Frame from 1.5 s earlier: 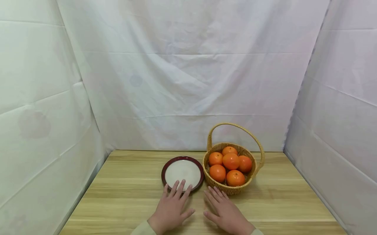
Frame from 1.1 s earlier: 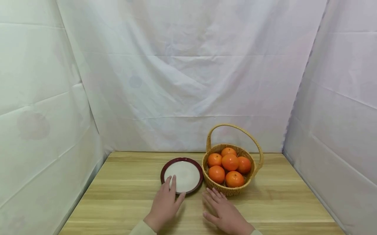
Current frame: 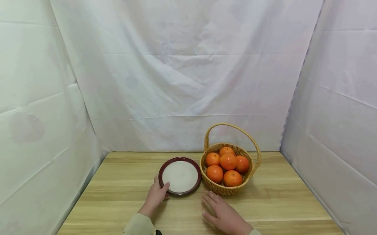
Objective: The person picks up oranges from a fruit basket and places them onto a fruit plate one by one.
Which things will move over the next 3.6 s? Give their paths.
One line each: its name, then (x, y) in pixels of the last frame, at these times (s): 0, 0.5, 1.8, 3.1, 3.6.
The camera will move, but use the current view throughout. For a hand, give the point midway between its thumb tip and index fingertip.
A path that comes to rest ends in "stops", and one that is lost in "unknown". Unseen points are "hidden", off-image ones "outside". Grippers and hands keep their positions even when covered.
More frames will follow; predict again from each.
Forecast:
right hand: (202, 207) (203, 207) (202, 201) (212, 177) (217, 170)

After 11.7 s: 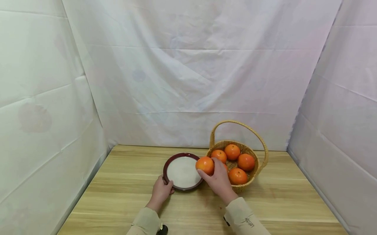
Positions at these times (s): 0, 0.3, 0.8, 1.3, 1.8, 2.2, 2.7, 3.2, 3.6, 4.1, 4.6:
orange: (205, 166) (203, 168) (199, 169) (195, 173) (194, 175) (194, 176) (193, 176) (194, 176) (193, 177) stops
right hand: (205, 165) (203, 167) (199, 169) (195, 173) (194, 175) (194, 175) (194, 176) (194, 177) stops

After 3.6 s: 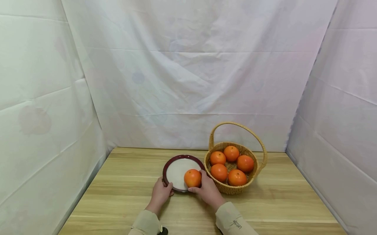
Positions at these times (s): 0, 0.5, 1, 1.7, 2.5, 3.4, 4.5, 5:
right hand: (195, 180) (193, 181) (193, 181) (194, 180) (196, 178) (209, 175) (227, 175) (231, 173)

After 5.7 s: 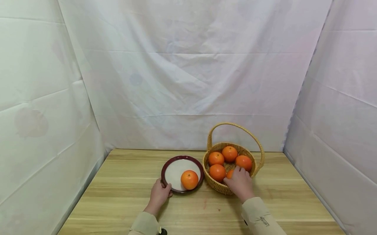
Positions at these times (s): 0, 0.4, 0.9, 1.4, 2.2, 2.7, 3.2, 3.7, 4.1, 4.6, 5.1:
orange: (236, 178) (235, 177) (234, 178) (233, 176) (231, 170) (228, 168) (224, 168) (222, 168) (218, 168) (212, 168) (203, 169)
right hand: (232, 175) (231, 177) (230, 178) (231, 177) (230, 167) (226, 166) (221, 166) (219, 166) (216, 165) (209, 166) (200, 167)

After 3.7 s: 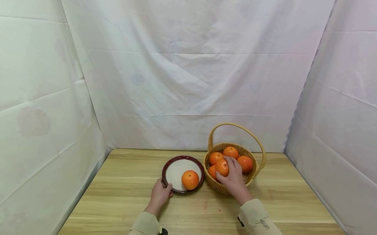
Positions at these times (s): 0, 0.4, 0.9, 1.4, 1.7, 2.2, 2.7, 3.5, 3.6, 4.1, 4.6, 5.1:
orange: (190, 180) (190, 180) (190, 180) (190, 180) (190, 180) (190, 180) (190, 180) (190, 180) (192, 179) (196, 175) (197, 173) (196, 172)
orange: (223, 168) (219, 168) (213, 168) (204, 169) (199, 170) (189, 175) (182, 180) (179, 187) (179, 187) (183, 185) stops
right hand: (220, 166) (217, 166) (210, 167) (201, 167) (196, 168) (186, 173) (178, 179) (175, 185) (176, 186) (179, 184) stops

